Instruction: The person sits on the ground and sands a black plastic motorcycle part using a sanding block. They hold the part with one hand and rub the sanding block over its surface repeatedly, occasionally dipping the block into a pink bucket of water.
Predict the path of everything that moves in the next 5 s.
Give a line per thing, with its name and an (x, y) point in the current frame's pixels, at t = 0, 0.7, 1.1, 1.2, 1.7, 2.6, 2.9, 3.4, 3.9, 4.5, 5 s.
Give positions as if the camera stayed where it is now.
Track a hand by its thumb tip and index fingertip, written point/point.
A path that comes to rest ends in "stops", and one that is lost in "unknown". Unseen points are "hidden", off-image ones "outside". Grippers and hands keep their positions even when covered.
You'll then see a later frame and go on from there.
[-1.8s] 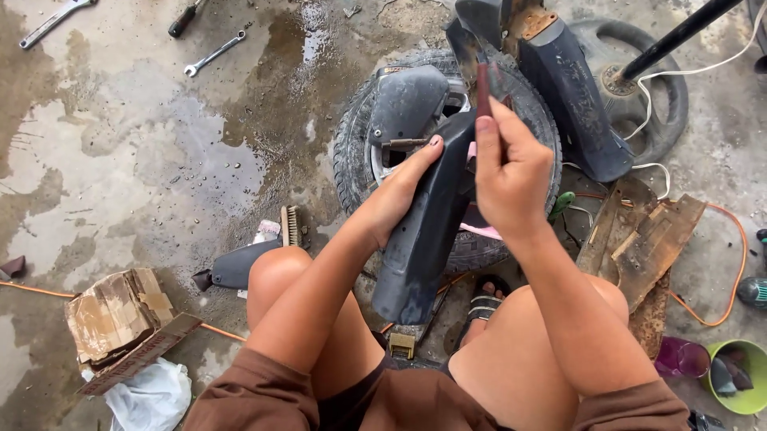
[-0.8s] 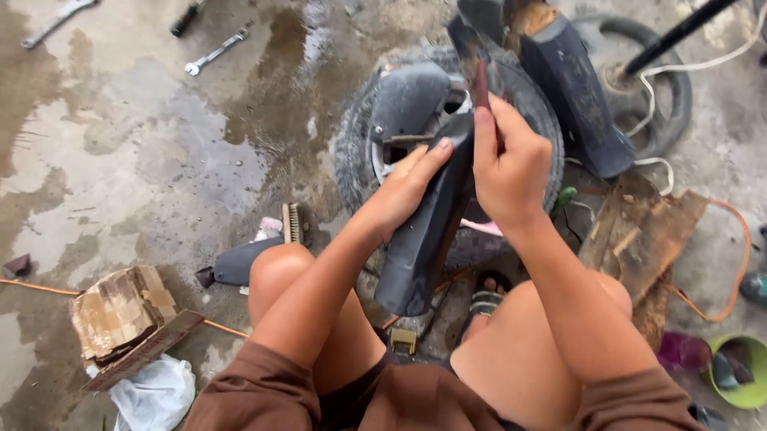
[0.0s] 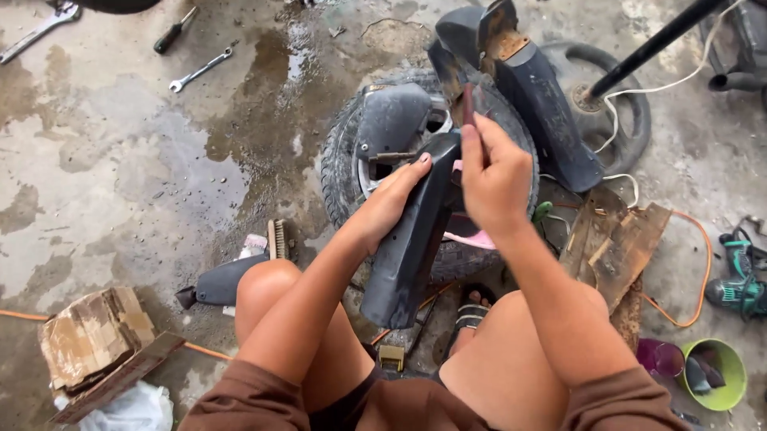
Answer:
folded dark red sandpaper block: (469, 110) (453, 131) (476, 109) (457, 133) (450, 149) (472, 121) (473, 111) (478, 112) (469, 110) (492, 118) (474, 118)
left hand: (441, 147)/(421, 162) (444, 150)/(437, 161) (457, 152)/(445, 160) (455, 153)/(444, 161) (439, 155)/(437, 165) (436, 159)/(441, 164) (439, 161)/(431, 165) (435, 168)/(435, 174) (437, 160)/(425, 168) (447, 165)/(449, 184) (442, 160)/(446, 179)
right hand: (455, 140)/(460, 122) (457, 148)/(459, 132) (468, 144)/(474, 126) (461, 149)/(468, 131) (454, 159)/(460, 143) (460, 149)/(459, 137) (465, 143)/(463, 136) (465, 140)/(465, 125) (462, 143)/(463, 130) (492, 140)/(481, 128) (466, 149)/(463, 133)

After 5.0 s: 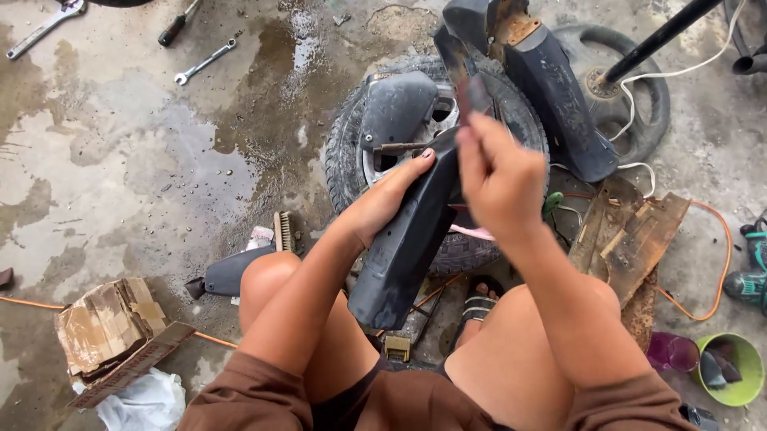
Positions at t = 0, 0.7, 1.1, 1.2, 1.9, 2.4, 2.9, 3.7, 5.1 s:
folded dark red sandpaper block: (470, 107) (435, 132) (462, 109) (460, 112) (458, 120) (481, 111) (427, 153) (434, 137) (408, 140)
left hand: (438, 152)/(444, 171) (424, 151)/(428, 157) (428, 152)/(439, 170) (425, 152)/(436, 173) (424, 144)/(438, 175) (428, 156)/(446, 177) (418, 154)/(437, 190) (405, 140)/(432, 177) (421, 145)/(447, 181)
right hand: (462, 139)/(459, 122) (436, 154)/(433, 140) (456, 144)/(452, 128) (450, 150)/(448, 133) (446, 153)/(446, 135) (491, 136)/(477, 123) (440, 179)/(435, 151) (438, 177)/(431, 132) (441, 169)/(420, 142)

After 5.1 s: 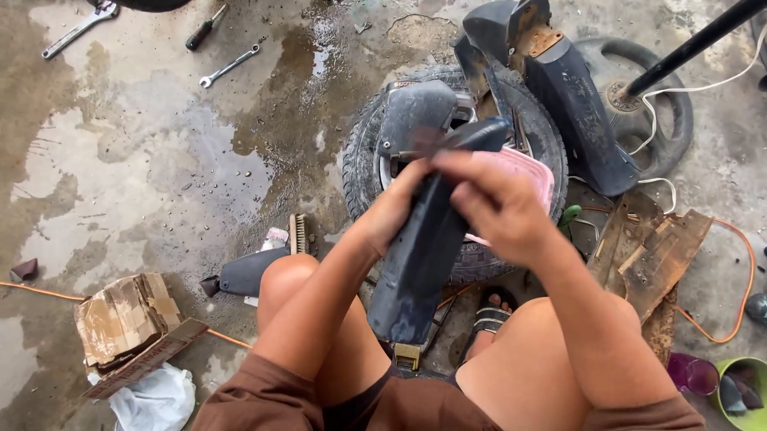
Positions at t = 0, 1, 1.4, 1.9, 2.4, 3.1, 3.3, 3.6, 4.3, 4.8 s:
folded dark red sandpaper block: (435, 148) (465, 129) (449, 146) (471, 126) (507, 97) (519, 109) (488, 121) (450, 130) (464, 142) (446, 149)
left hand: (448, 154)/(470, 190) (449, 145)/(463, 175) (443, 145)/(459, 172) (445, 150)/(463, 184) (443, 151)/(462, 194) (445, 161)/(464, 192) (440, 158)/(461, 188) (449, 159)/(465, 189) stops
right hand: (467, 178)/(447, 150) (471, 175)/(469, 119) (462, 181)/(446, 135) (481, 180)/(466, 133) (513, 147)/(486, 116) (534, 149)/(522, 105) (497, 173)/(481, 127) (478, 192)/(453, 150) (472, 182)/(456, 137) (466, 189)/(451, 144)

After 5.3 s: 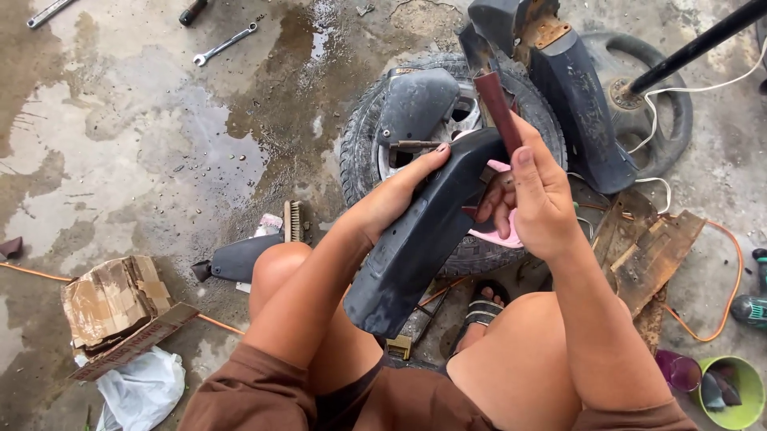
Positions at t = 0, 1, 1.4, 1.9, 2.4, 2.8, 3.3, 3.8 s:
long black plastic motorcycle cover: (417, 229) (415, 232) (417, 234) (421, 220) (456, 207) (488, 216) (508, 206) (509, 260)
folded dark red sandpaper block: (499, 114) (503, 116) (519, 115) (563, 95) (509, 125) (508, 114) (506, 117) (511, 120)
left hand: (444, 146)/(470, 194) (434, 148)/(464, 189) (432, 145)/(470, 183) (435, 162)/(461, 179) (473, 188)/(472, 160) (518, 228)/(503, 181) (518, 232)/(499, 181) (522, 279)/(524, 218)
right hand: (513, 152)/(495, 113) (515, 152)/(501, 112) (542, 157)/(517, 110) (558, 130)/(554, 94) (477, 133)/(485, 124) (493, 130)/(499, 120) (491, 130)/(502, 116) (500, 129)/(504, 119)

